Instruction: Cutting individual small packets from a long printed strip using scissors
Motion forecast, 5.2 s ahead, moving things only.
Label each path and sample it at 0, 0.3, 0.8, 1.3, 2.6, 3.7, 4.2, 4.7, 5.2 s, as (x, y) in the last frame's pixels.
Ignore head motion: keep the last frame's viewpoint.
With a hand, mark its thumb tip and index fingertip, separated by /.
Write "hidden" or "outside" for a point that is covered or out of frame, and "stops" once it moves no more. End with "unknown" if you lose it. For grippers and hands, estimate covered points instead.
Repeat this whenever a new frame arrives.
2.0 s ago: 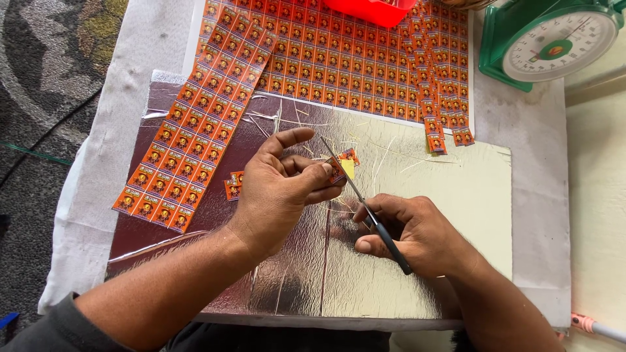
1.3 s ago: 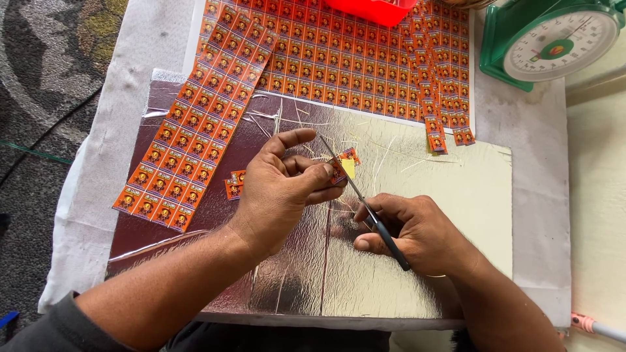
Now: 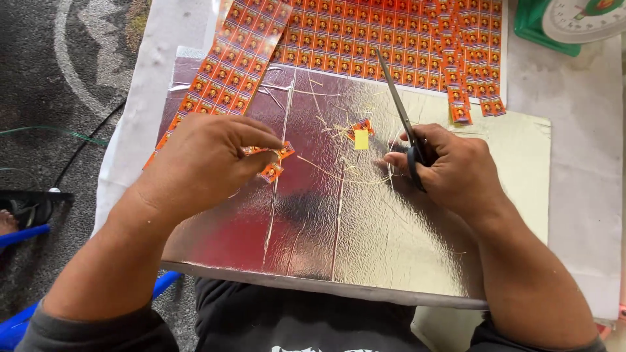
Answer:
black-handled scissors: (409, 130) (409, 131) (405, 131) (406, 131) (413, 135) (383, 170) stops
small orange packet with yellow back: (361, 140) (361, 140) (361, 140) (364, 141) (374, 154) (347, 118) stops
left hand: (270, 155)/(285, 147) (315, 132)/(324, 127) (363, 159)/(357, 143) (365, 150)/(355, 146) (371, 150)/(375, 123) (345, 110)/(337, 92) stops
right hand: (389, 161)/(404, 136) (391, 160)/(405, 136) (396, 157)/(407, 139) (395, 157)/(406, 139) (377, 163)/(389, 139) (365, 197)/(365, 174) stops

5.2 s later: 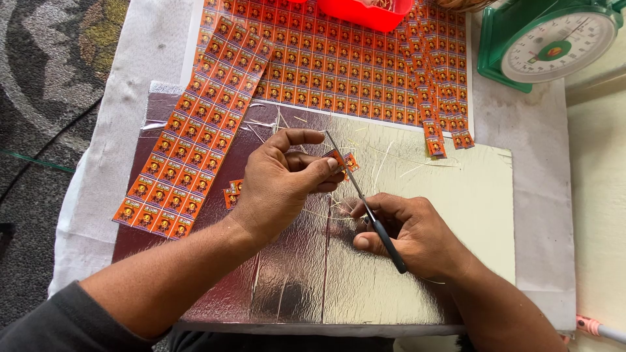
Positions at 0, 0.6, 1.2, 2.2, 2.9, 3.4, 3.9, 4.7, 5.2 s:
black-handled scissors: (369, 211) (369, 211) (368, 211) (369, 209) (374, 205) (389, 182) (414, 176) (380, 206) (372, 214)
small orange packet with yellow back: (335, 160) (334, 160) (334, 160) (334, 161) (337, 163) (357, 199) (364, 207) (341, 168) (334, 164)
left hand: (335, 159)/(325, 139) (336, 161)/(326, 139) (335, 160)/(325, 139) (334, 161)/(322, 137) (338, 162)/(331, 152) (344, 195)/(353, 157) (359, 206)/(363, 165) (338, 166)/(331, 135) (333, 160)/(321, 131)
right hand: (353, 241)/(351, 216) (352, 242)/(351, 217) (353, 240)/(352, 217) (353, 239)/(354, 218) (359, 237)/(359, 215) (363, 220)/(370, 191) (370, 211)/(383, 185) (369, 241)/(364, 217) (363, 249)/(359, 225)

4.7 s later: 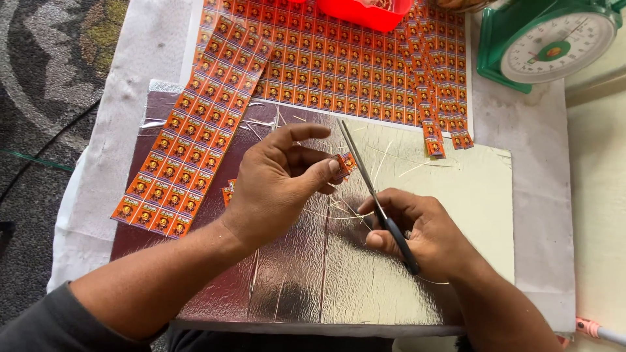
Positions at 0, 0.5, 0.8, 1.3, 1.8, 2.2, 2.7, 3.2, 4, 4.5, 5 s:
black-handled scissors: (379, 205) (371, 213) (369, 213) (369, 213) (368, 212) (369, 212) (368, 211) (369, 211) (374, 204) (384, 184) (389, 184)
left hand: (336, 165)/(330, 134) (332, 158)/(320, 129) (333, 161)/(322, 132) (332, 162)/(314, 126) (330, 163)/(314, 126) (331, 163)/(314, 126) (333, 161)/(315, 127) (333, 161)/(315, 127) (332, 160)/(316, 128) (312, 176)/(323, 171) (326, 181)/(330, 178)
right hand: (367, 241)/(363, 216) (361, 248)/(357, 224) (359, 248)/(356, 223) (358, 247)/(356, 224) (357, 248)/(355, 224) (357, 247)/(355, 226) (357, 246)/(357, 225) (356, 246)/(357, 226) (360, 238)/(362, 217) (370, 212)/(367, 195) (367, 212)/(372, 198)

